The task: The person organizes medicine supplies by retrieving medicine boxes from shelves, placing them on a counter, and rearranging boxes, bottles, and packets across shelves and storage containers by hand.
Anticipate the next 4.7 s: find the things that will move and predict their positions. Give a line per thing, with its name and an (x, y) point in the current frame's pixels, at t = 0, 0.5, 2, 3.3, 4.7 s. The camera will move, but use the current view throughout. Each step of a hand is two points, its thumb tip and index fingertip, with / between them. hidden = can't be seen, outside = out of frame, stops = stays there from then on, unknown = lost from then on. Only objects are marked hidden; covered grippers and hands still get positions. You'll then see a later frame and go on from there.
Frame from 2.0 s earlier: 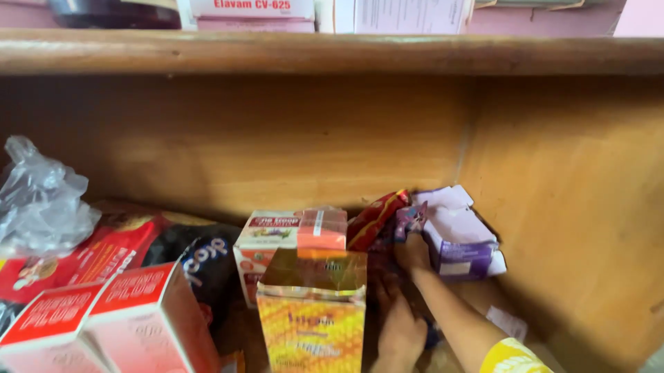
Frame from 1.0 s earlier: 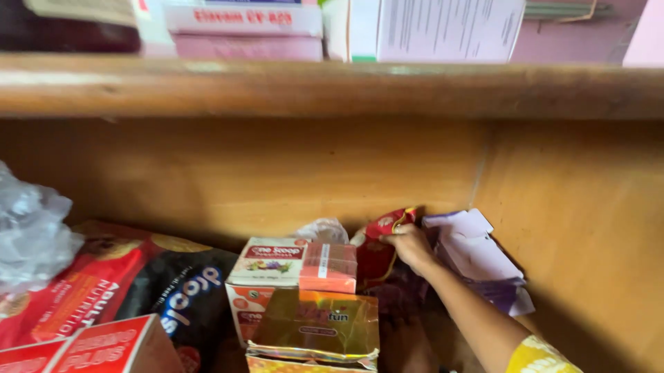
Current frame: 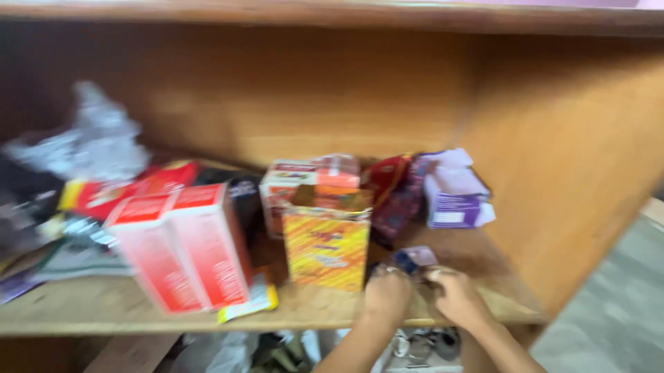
pair of red and white Hemo Plus boxes: (185, 252) (163, 275) (448, 208) (450, 183) (450, 183)
gold and yellow Big Fun box: (327, 240) (327, 240) (327, 240) (348, 242) (462, 239)
salmon pink wrapped box: (337, 176) (337, 176) (337, 176) (337, 176) (316, 198)
left hand: (395, 289)/(393, 290) (160, 307)/(113, 282) (432, 242)/(402, 203) (329, 274)/(320, 251) (310, 234)/(301, 213)
right hand: (437, 288)/(421, 275) (220, 314)/(241, 261) (467, 239)/(475, 237) (364, 261)/(380, 240) (332, 235)/(351, 207)

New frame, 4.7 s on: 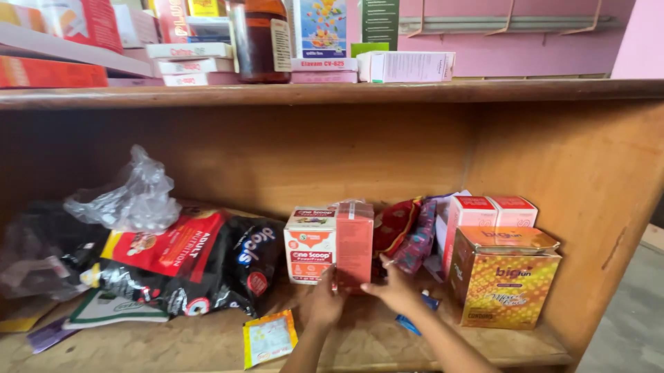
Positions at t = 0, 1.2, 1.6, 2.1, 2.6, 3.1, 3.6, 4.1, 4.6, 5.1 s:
salmon pink wrapped box: (354, 247) (418, 273) (426, 245) stops
white and orange One Scoop box: (310, 247) (310, 247) (310, 247) (310, 247) (303, 258) (338, 255) (454, 317) (468, 283) stops
left hand: (343, 286)/(332, 264) (412, 326)/(401, 302) (411, 286)/(410, 283) (387, 285)/(385, 278) (299, 293)/(284, 266) (326, 292)/(311, 270) (424, 352)/(415, 315) (430, 332)/(422, 306) (473, 340)/(473, 301) (549, 320)/(532, 270)
right hand: (366, 287)/(384, 255) (443, 308)/(447, 310) (436, 300)/(436, 301) (419, 299)/(425, 293) (321, 291)/(337, 266) (362, 286)/(373, 258) (477, 346)/(489, 320) (504, 335)/(505, 333) (530, 337)/(528, 328) (570, 263)/(561, 251)

